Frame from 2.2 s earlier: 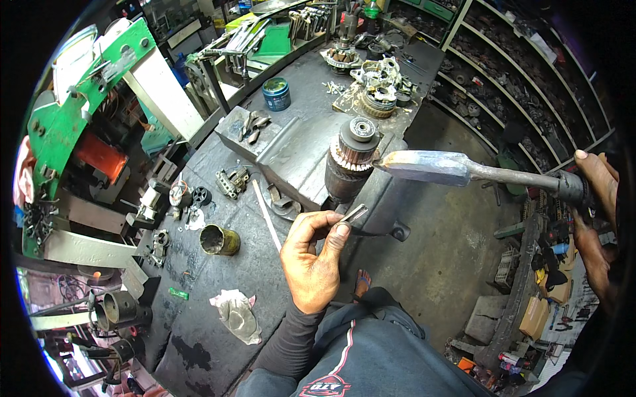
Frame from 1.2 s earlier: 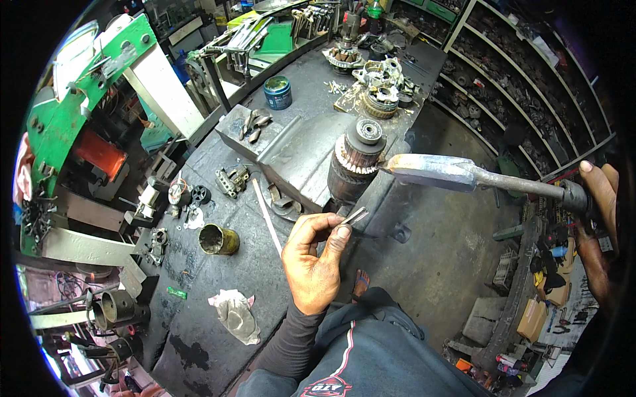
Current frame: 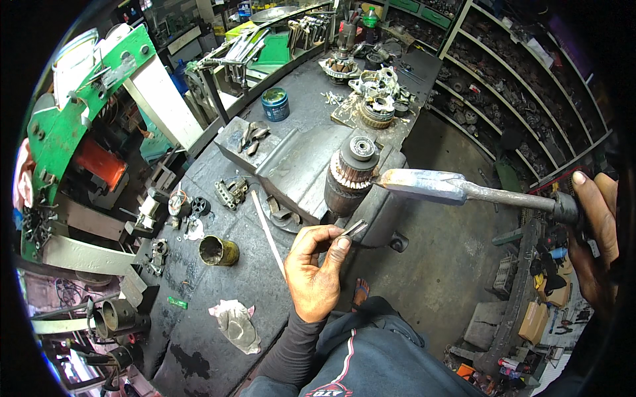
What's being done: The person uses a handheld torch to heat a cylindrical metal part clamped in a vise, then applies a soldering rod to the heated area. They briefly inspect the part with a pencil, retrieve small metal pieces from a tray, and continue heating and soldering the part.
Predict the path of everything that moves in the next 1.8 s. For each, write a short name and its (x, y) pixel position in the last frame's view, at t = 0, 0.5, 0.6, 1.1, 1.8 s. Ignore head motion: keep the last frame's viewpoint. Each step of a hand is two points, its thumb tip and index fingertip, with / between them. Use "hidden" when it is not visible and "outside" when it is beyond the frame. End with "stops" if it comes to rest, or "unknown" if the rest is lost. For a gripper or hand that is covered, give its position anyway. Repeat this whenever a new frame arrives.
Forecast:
large soldering iron: (465, 190) (464, 190) (464, 190) (463, 191) (473, 200)
right hand: (590, 238)/(578, 186) (589, 237)/(580, 181) (587, 235)/(579, 178) (583, 237)/(571, 178) (576, 221)/(570, 169)

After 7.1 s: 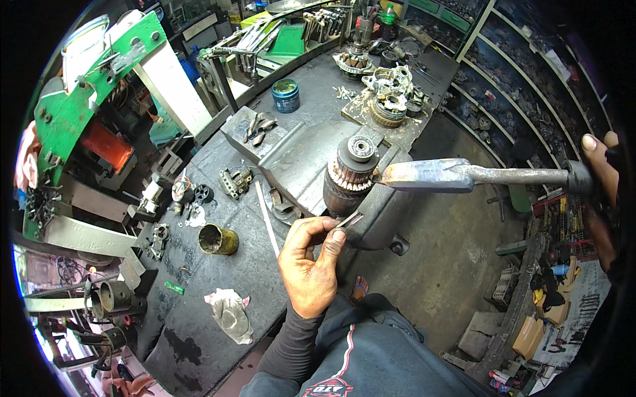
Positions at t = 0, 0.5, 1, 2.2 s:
large soldering iron: hidden hidden (478, 197) (478, 180)

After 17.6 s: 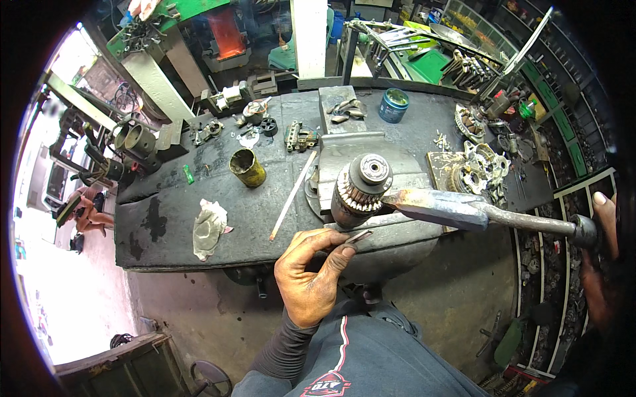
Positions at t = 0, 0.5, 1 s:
short metal solder strip: (358, 237) (355, 235) (372, 236)

